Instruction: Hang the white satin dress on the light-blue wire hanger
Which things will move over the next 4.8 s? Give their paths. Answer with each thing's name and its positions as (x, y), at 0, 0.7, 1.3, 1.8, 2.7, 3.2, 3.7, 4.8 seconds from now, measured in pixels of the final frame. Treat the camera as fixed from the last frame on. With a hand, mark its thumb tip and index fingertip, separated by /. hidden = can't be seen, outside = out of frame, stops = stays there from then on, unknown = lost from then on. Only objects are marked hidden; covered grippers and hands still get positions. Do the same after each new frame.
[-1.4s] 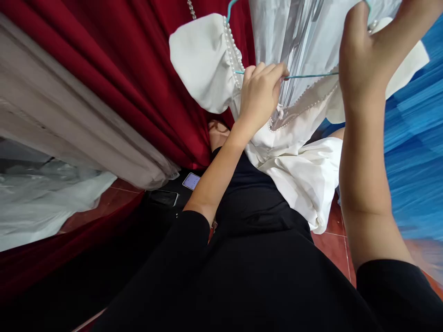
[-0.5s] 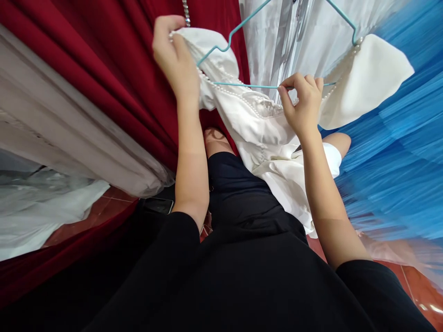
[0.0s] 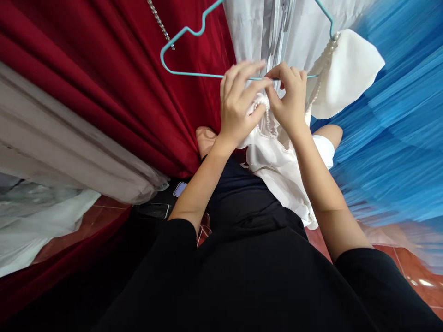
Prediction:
light-blue wire hanger: (260, 78) (255, 79) (267, 78) (290, 74) (281, 81) (282, 80) (269, 84) (264, 77)
white satin dress: (280, 155) (283, 151) (275, 161) (270, 152) (277, 153) (280, 149) (274, 156) (280, 162)
left hand: (263, 106)/(270, 95) (252, 81)/(257, 84) (260, 93)/(266, 89) (167, 59)/(167, 69) (265, 86)/(275, 90) (263, 87)/(275, 89) (242, 72)/(251, 57) (254, 86)/(264, 73)
right hand: (268, 78)/(268, 84) (400, 25)/(383, 26) (281, 78)/(274, 76) (286, 79)/(285, 82) (357, 81)/(363, 67) (373, 17)/(380, 1) (269, 87)/(268, 85) (272, 86)/(263, 78)

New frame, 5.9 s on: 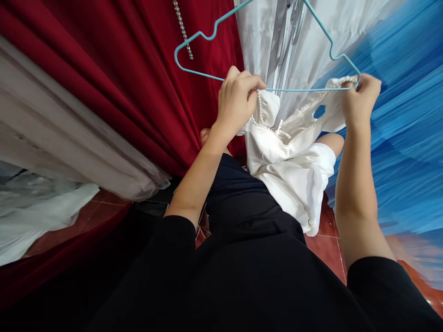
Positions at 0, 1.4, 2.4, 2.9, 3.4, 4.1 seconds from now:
light-blue wire hanger: (267, 89) (288, 90) (281, 88) (277, 89) (277, 93) (269, 89)
white satin dress: (284, 161) (276, 165) (279, 163) (280, 163) (274, 157) (285, 164)
left hand: (260, 87)/(266, 92) (266, 63)/(276, 41) (271, 93)/(276, 94) (267, 92)/(274, 93) (216, 43)/(219, 35) (265, 125)/(272, 131)

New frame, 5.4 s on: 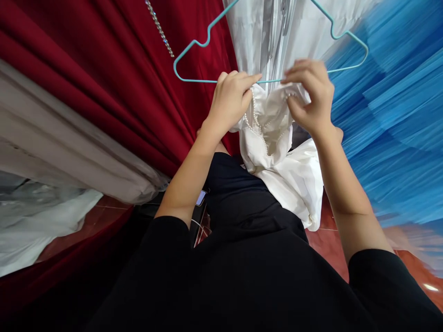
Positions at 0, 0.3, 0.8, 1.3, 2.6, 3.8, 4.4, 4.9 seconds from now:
light-blue wire hanger: (270, 81) (276, 85) (277, 82) (277, 84) (268, 84) (256, 82) (263, 84) (267, 84)
white satin dress: (280, 164) (278, 165) (267, 158) (272, 161) (278, 157) (274, 158) (283, 160) (284, 156)
left hand: (257, 90)/(266, 78) (252, 111)/(260, 100) (165, 34)/(159, 38) (247, 64)/(240, 60) (256, 89)/(261, 88) (220, 98)/(217, 100) (250, 95)/(254, 89) (250, 92)/(255, 88)
right hand: (286, 98)/(277, 85) (282, 93)/(274, 85) (281, 89)/(274, 80) (284, 89)/(274, 82) (315, 38)/(311, 12) (267, 91)/(258, 86) (337, 52)/(326, 34) (336, 75)/(328, 81)

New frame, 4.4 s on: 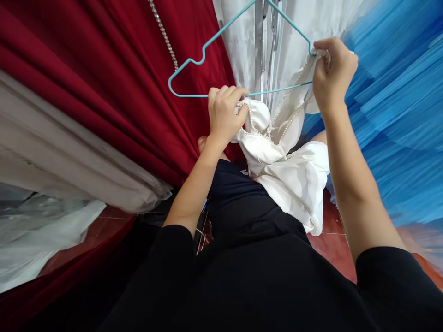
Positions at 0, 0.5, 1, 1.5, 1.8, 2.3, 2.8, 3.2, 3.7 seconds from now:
light-blue wire hanger: (258, 93) (261, 93) (268, 91) (271, 91) (269, 92) (266, 90) (268, 92) (261, 89) (263, 91)
white satin dress: (280, 164) (281, 160) (276, 168) (266, 164) (268, 166) (273, 165) (276, 158) (272, 161) (271, 161)
left hand: (246, 104)/(249, 99) (245, 101)/(250, 98) (245, 116)/(249, 105) (169, 63)/(162, 80) (199, 31)/(188, 18) (252, 97)/(263, 98) (251, 98)/(263, 98) (250, 94)/(264, 93) (213, 72)/(207, 58)
right hand: (324, 62)/(312, 47) (326, 82)/(319, 88) (275, 94)/(271, 93) (275, 95)/(271, 93) (274, 94)/(270, 94) (317, 92)/(318, 77) (337, 40)/(329, 34) (280, 78)/(270, 68) (265, 106)/(261, 92)

